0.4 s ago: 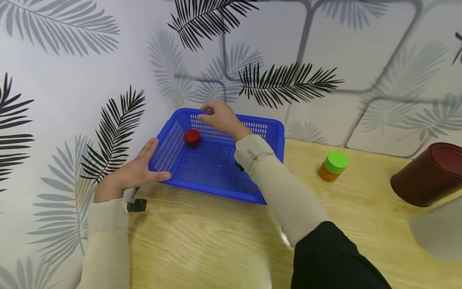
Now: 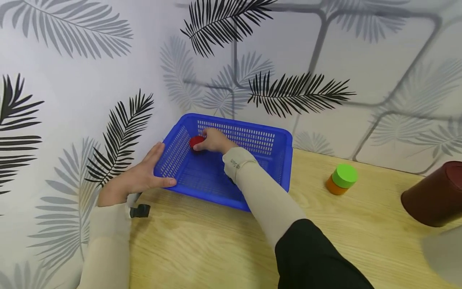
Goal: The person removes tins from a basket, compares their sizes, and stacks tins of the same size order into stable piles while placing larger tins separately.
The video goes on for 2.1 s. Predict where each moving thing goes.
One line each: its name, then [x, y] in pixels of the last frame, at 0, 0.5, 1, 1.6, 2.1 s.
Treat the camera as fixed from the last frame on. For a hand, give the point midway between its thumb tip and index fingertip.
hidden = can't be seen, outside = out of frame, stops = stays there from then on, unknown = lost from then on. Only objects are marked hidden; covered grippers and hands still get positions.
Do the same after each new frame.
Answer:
small red round tin: [197, 144] [194, 148] [206, 131] [286, 134] [361, 158]
right hand: [202, 141] [198, 148] [209, 130] [281, 130] [349, 152]

